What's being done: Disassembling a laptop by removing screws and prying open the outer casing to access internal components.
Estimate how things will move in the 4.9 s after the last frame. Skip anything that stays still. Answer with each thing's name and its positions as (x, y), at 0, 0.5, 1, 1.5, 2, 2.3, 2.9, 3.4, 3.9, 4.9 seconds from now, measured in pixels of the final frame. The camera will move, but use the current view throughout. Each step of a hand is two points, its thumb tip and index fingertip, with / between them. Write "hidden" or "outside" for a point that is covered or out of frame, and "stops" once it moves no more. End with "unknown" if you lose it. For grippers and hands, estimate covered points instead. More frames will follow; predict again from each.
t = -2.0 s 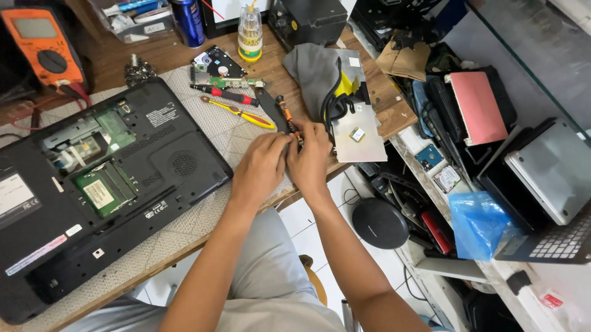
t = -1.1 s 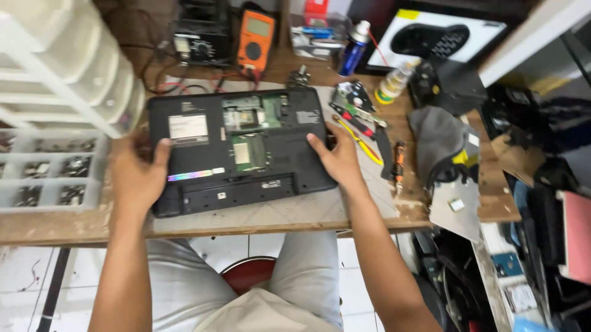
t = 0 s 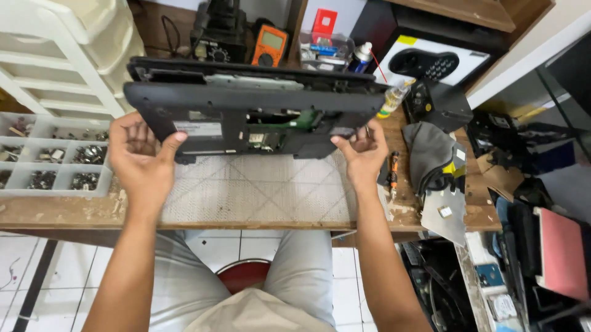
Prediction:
black Toshiba laptop: (254, 115) (252, 120) (259, 181) (257, 193) (260, 181) (263, 165) (257, 167) (264, 142) (261, 146) (262, 139)
left hand: (189, 133)/(149, 117) (174, 139)/(139, 129) (179, 215)/(128, 167) (184, 237)/(129, 185) (187, 247)/(129, 192) (192, 265)/(143, 203) (196, 280)/(144, 215) (177, 232)/(158, 166) (182, 212)/(160, 164) (181, 219)/(161, 171)
right hand: (334, 138)/(359, 119) (388, 123)/(372, 118) (363, 168)/(359, 145) (344, 161)/(340, 149) (366, 125)/(341, 142) (368, 104)/(345, 124) (359, 111)/(353, 130) (375, 108)/(362, 122) (368, 108)/(355, 123) (353, 88)/(354, 107)

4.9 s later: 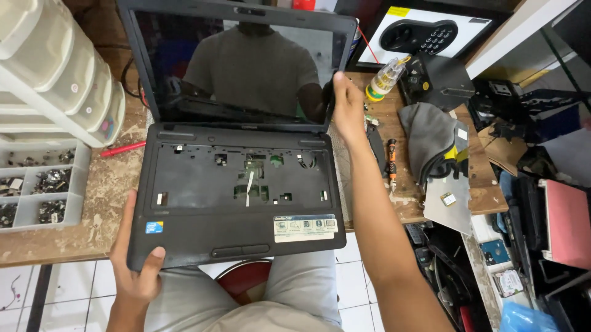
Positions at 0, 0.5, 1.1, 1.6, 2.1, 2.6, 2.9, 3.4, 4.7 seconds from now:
black Toshiba laptop: (242, 143) (243, 143) (241, 145) (240, 145) (239, 144) (240, 145) (239, 147) (236, 151) (237, 161)
left hand: (158, 246)/(130, 193) (148, 231)/(131, 193) (130, 239)/(132, 193) (127, 238)/(128, 193) (131, 239)/(125, 196) (128, 241)/(126, 197) (115, 235)/(119, 195) (144, 235)/(114, 184) (100, 212)/(110, 179)
right hand: (340, 75)/(343, 96) (316, 131)/(335, 145) (325, 234)/(320, 175) (333, 225)/(332, 192) (336, 208)/(331, 193) (337, 211)/(336, 190) (337, 208)/(336, 188) (354, 195)/(345, 175) (367, 164)/(343, 150)

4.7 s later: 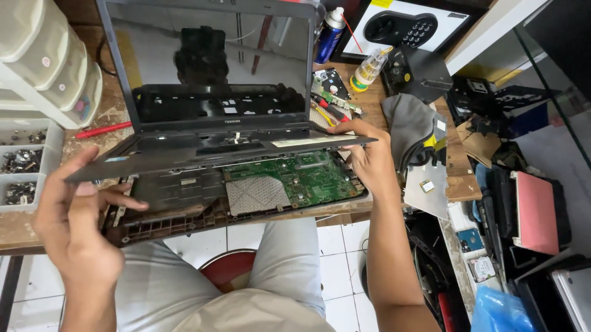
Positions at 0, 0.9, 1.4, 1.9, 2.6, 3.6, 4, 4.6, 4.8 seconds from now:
left hand: (85, 184)/(94, 152) (130, 201)/(75, 145) (147, 204)/(73, 123) (153, 196)/(74, 110) (133, 192)/(86, 137) (109, 173)/(85, 153) unknown
right hand: (353, 147)/(330, 133) (347, 126)/(331, 131) (349, 140)/(334, 138) (347, 154)/(332, 147) (349, 120)/(331, 110) (355, 126)/(332, 108) (357, 150)/(332, 130) (342, 153)/(344, 133) (338, 149)/(331, 134)

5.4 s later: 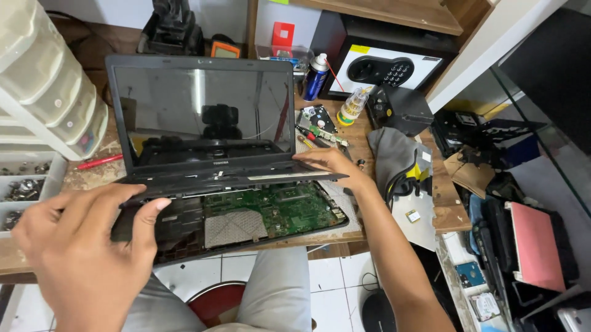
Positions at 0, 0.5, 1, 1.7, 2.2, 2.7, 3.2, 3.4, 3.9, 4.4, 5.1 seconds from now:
black Toshiba laptop: (217, 168) (213, 168) (213, 170) (210, 170) (210, 170) (206, 171) (207, 173) (207, 173) (207, 166) stops
left hand: (157, 194)/(139, 192) (151, 202)/(133, 200) (134, 210)/(118, 199) (127, 216)/(114, 200) (133, 212)/(119, 201) (138, 230)/(121, 212) (180, 295)/(170, 267) (181, 302)/(173, 271) (175, 293)/(163, 275) (159, 259)/(103, 214) (136, 158)/(113, 162)
right hand: (325, 177)/(295, 157) (297, 172)/(288, 157) (302, 152)/(300, 127) (297, 164)/(302, 166) (296, 162)/(303, 167) (294, 164)/(304, 166) (310, 172)/(299, 155) (308, 182)/(304, 158) (301, 161)/(300, 154) (281, 155)/(292, 160) (282, 152)/(284, 152)

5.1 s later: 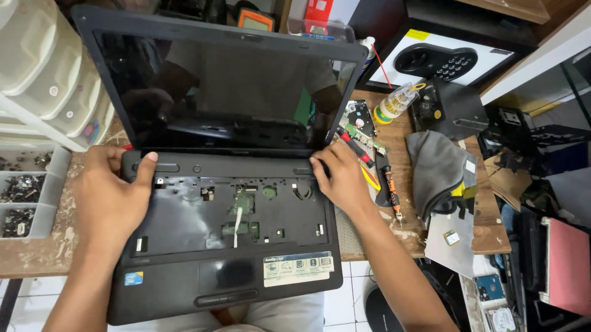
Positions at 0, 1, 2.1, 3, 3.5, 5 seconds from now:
left hand: (149, 157)/(123, 159) (227, 175)/(222, 156) (277, 166)/(270, 157) (274, 161)/(272, 157) (276, 161)/(271, 159) (292, 178)/(268, 161)
right hand: (314, 159)/(316, 158) (250, 160)/(257, 161) (323, 141)/(325, 153) (322, 136)/(326, 155) (331, 185)/(335, 178) (331, 287)/(343, 247)

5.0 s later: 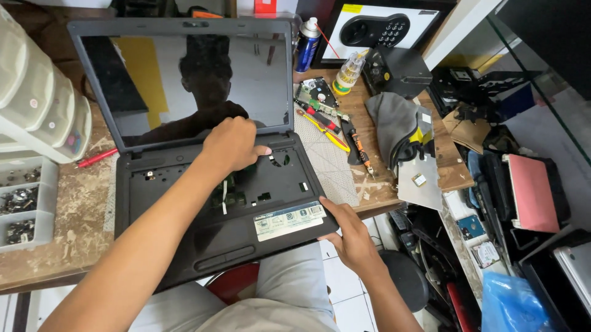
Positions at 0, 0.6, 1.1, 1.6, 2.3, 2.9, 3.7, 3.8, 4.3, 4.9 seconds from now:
black Toshiba laptop: (211, 155) (212, 154) (214, 156) (214, 160) (245, 191) (236, 189) (245, 173) (244, 173) (204, 157) (184, 144)
left hand: (269, 154)/(244, 143) (267, 151)/(244, 145) (266, 152)/(246, 142) (271, 154)/(245, 145) (291, 151)/(260, 165) (271, 150)/(255, 168) (280, 149)/(264, 163) (279, 149)/(263, 162) (113, 209)/(116, 187) (162, 218)/(129, 205)
right hand: (319, 236)/(323, 200) (321, 233)/(323, 195) (324, 235)/(326, 194) (331, 236)/(332, 205) (379, 176)/(374, 152) (339, 88)/(331, 92) (350, 103)/(338, 99) (352, 105)/(339, 101) (287, 46)/(306, 67) (303, 81)/(296, 92)

